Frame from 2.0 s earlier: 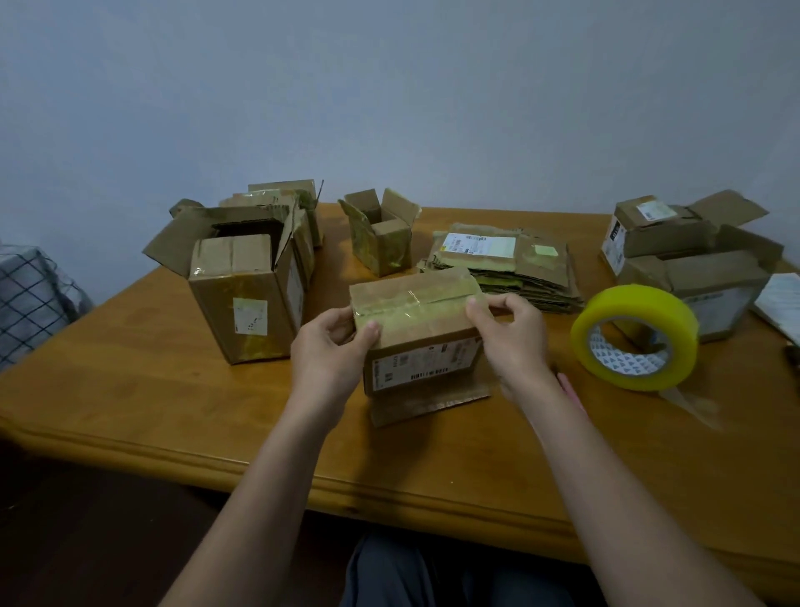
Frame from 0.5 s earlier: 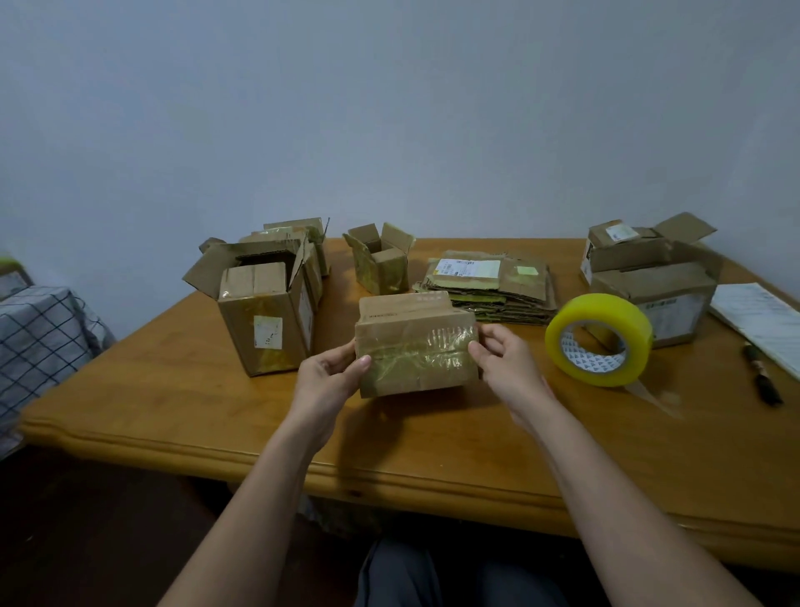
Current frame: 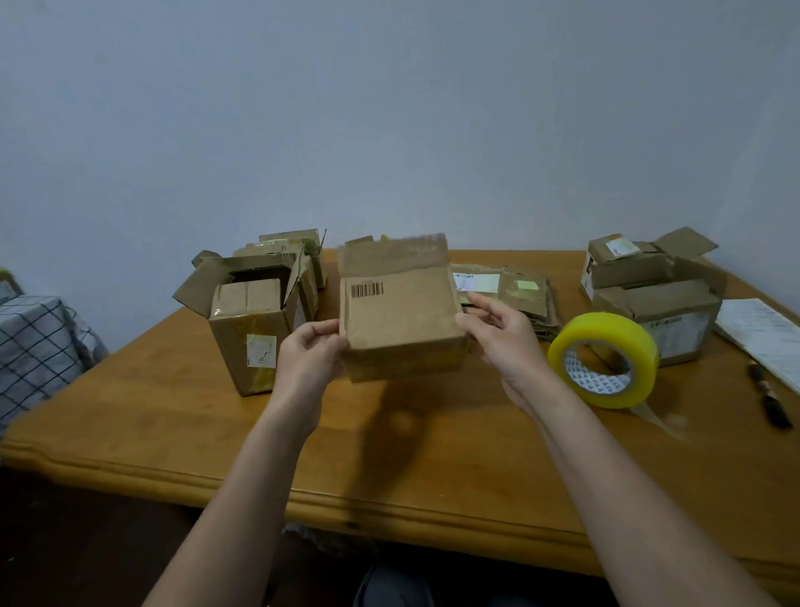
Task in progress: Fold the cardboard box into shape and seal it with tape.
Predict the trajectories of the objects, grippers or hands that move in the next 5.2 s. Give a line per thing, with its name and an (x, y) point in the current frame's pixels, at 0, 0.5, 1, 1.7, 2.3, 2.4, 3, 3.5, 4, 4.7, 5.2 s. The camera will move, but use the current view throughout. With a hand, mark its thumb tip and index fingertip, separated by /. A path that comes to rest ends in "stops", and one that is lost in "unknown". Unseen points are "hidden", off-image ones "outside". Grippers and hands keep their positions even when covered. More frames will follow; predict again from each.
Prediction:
small cardboard box with printed barcode: (400, 319) (381, 348) (326, 328) (302, 319) stops
small taped cardboard box with white and green label: (476, 285) (476, 285) (476, 285) (476, 285) (468, 264) (453, 255) (443, 344) (426, 350) (428, 347) (432, 353) (436, 360)
left hand: (345, 335)/(345, 326) (370, 360)/(359, 344) (334, 359)/(332, 350) (385, 335)/(387, 324) (387, 337)/(390, 325) (386, 334)/(388, 321) (382, 297)/(385, 260) (399, 332)/(388, 310) (388, 332)/(368, 297) (384, 317)/(381, 277) (395, 343)/(402, 328)
right hand: (458, 314)/(466, 293) (427, 367)/(435, 322) (389, 373)/(376, 329) (491, 327)/(491, 314) (483, 302)/(475, 267) (475, 283)/(470, 250) (482, 246)/(451, 284) (461, 352)/(474, 284) (469, 324)/(468, 324) (480, 318)/(469, 301) (475, 347)/(468, 325)

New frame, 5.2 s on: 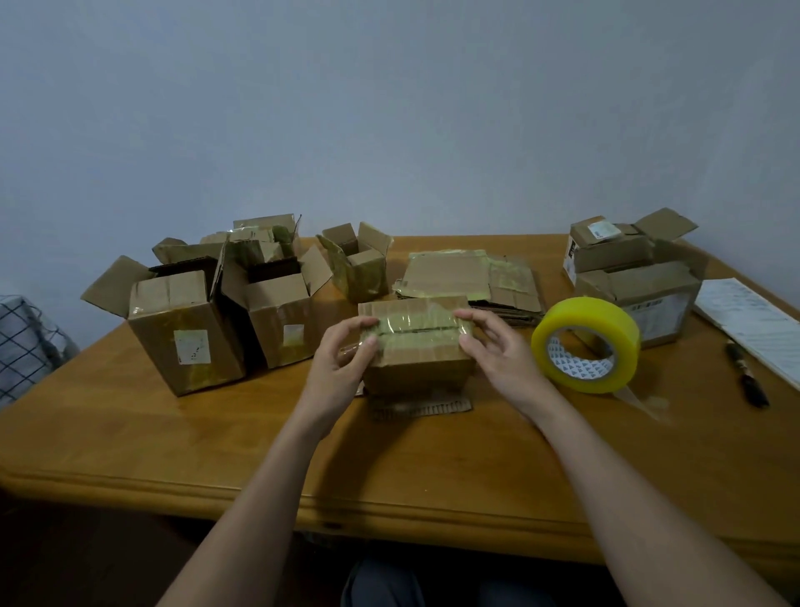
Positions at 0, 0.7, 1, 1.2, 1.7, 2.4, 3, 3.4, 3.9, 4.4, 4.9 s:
small taped cardboard box with white and green label: (418, 352) (429, 386) (431, 388) (431, 383) (443, 382) stops
yellow roll of packing tape: (585, 345) (585, 345) (585, 345) (585, 345) (585, 345) (594, 339) (559, 253) (428, 286) (424, 305) stops
left hand: (374, 336)/(381, 319) (381, 353)/(384, 344) (387, 349)/(387, 339) (394, 336)/(386, 325) (577, 311)/(565, 277) (561, 332)/(568, 339) (509, 247)/(504, 284) (394, 279)/(390, 311) (396, 312)/(384, 313) (397, 312)/(384, 309) (401, 313)/(391, 314)
right hand: (458, 337)/(450, 315) (483, 338)/(464, 327) (490, 338)/(467, 320) (501, 332)/(491, 303) (680, 365)/(666, 375) (650, 397)/(647, 402) (606, 340)/(610, 330) (500, 350)/(505, 343) (494, 361)/(487, 336) (505, 343)/(501, 349) (518, 356)/(504, 359)

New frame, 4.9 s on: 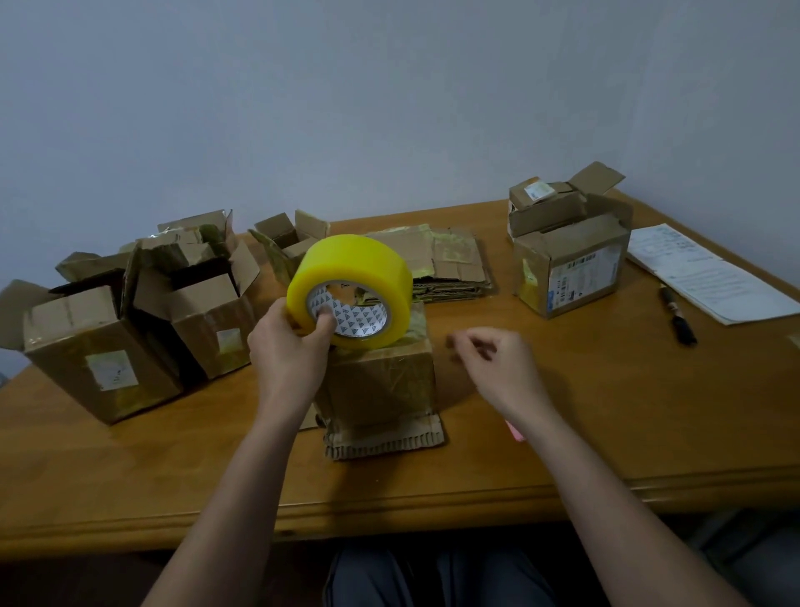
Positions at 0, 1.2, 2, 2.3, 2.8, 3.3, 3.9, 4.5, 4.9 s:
small taped cardboard box with white and green label: (378, 378) (360, 376) (362, 371) (368, 363) (364, 362) (391, 348) stops
yellow roll of packing tape: (350, 292) (309, 296) (275, 302) (236, 330) (254, 376) (285, 377) (286, 396) (265, 437) (266, 431)
left hand: (328, 303)/(318, 307) (288, 304)/(272, 295) (242, 307)/(220, 276) (199, 334)/(175, 298) (229, 383)/(219, 361) (266, 333)/(263, 352) (303, 339)/(307, 348) (302, 357)/(302, 364) (306, 354)/(302, 364)
right hand: (455, 331)/(443, 336) (385, 372)/(399, 297) (386, 370)/(369, 295) (393, 364)/(381, 296) (354, 364)/(360, 304) (307, 365)/(340, 303) (342, 363)/(345, 310) (349, 357)/(347, 311) (336, 341)/(347, 310)

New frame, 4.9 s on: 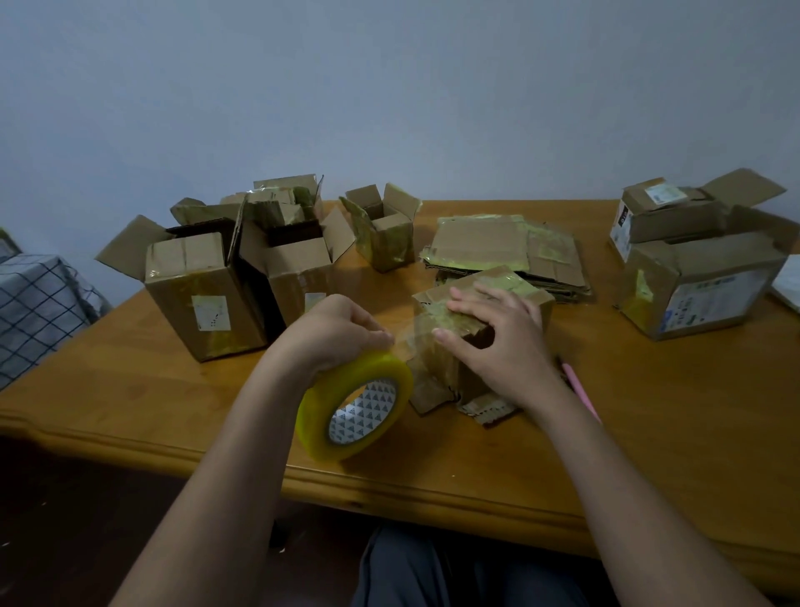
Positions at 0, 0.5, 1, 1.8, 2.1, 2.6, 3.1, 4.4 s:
yellow roll of packing tape: (356, 403) (368, 399) (373, 406) (361, 404) (358, 402) (353, 403) (353, 403) (431, 441)
pink utility knife: (580, 390) (580, 390) (580, 390) (573, 365) (475, 350) (481, 360) (494, 332) (577, 420)
left hand: (400, 332)/(394, 342) (405, 327)/(400, 337) (407, 330)/(403, 340) (391, 325)/(389, 338) (390, 324)/(389, 336) (384, 323)/(386, 338) (386, 325)/(388, 339) (485, 363)/(488, 377)
right hand: (433, 325)/(444, 294) (433, 325)/(442, 295) (603, 384)/(569, 358) (524, 327)/(536, 334) (436, 339)/(431, 324) (436, 361)/(438, 363) (446, 323)/(446, 326) (588, 393)/(563, 371)

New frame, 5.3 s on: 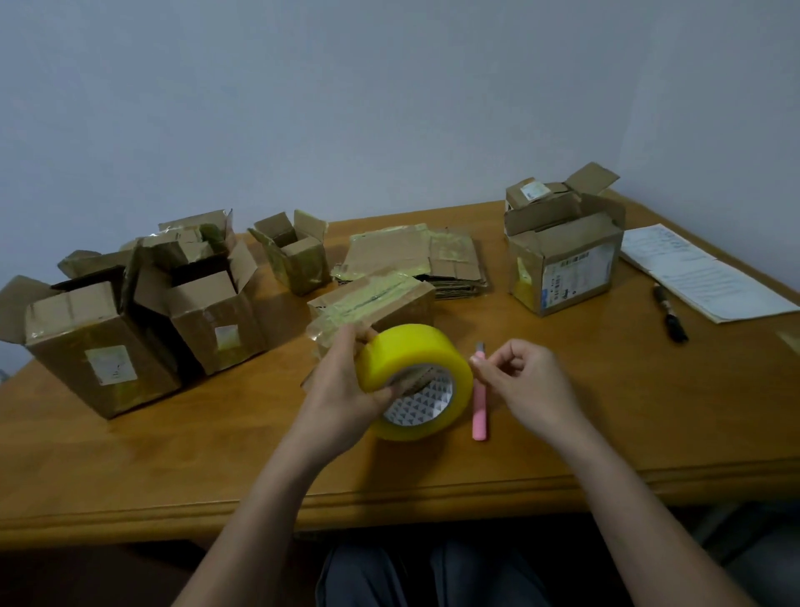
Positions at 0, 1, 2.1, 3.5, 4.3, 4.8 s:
small taped cardboard box with white and green label: (372, 313) (372, 313) (338, 354) (336, 340) (340, 347) (332, 348)
yellow roll of packing tape: (414, 383) (530, 304) (519, 301) stops
left hand: (404, 388)/(382, 334) (513, 299)/(553, 249) (311, 324)/(323, 341) (309, 321)/(289, 331) (283, 328)/(273, 330) (282, 338)/(288, 331)
right hand: (470, 356)/(486, 373) (617, 355)/(655, 332) (336, 336)/(349, 330) (338, 313)/(381, 299) (375, 302)/(383, 303) (371, 324)/(379, 338)

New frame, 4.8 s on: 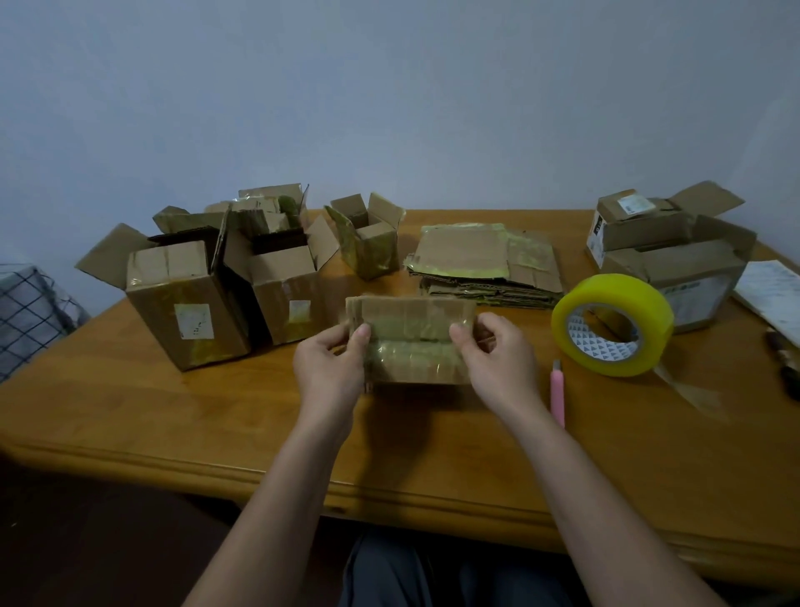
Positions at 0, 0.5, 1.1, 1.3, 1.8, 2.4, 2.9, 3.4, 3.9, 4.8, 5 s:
small taped cardboard box with white and green label: (410, 342) (404, 289) (380, 311) (379, 305) (425, 311) (331, 276) (324, 270) (324, 270) (324, 270) hidden hidden
cardboard box with red and white shipping label: (459, 250) (459, 250) (459, 250) (459, 250) (459, 250) (459, 250) (459, 250) (466, 232) (479, 204) (413, 284) (406, 311)
left hand: (363, 323)/(368, 317) (368, 306)/(355, 302) (378, 329)/(374, 327) (370, 326)/(360, 312) (400, 330)/(385, 303) (320, 300)/(319, 298) (359, 300)/(364, 289) (377, 298)/(386, 291) (420, 242)/(386, 219) (303, 262)/(309, 220) (298, 259)/(310, 227)
right hand: (454, 324)/(459, 339) (466, 305)/(466, 267) (423, 324)/(429, 329) (433, 306)/(444, 289) (438, 322)/(450, 299) (359, 292)/(364, 275) (493, 277)/(482, 262) (492, 233)/(487, 243) (531, 176)/(524, 183) (506, 200)/(504, 193) (494, 212)/(491, 182)

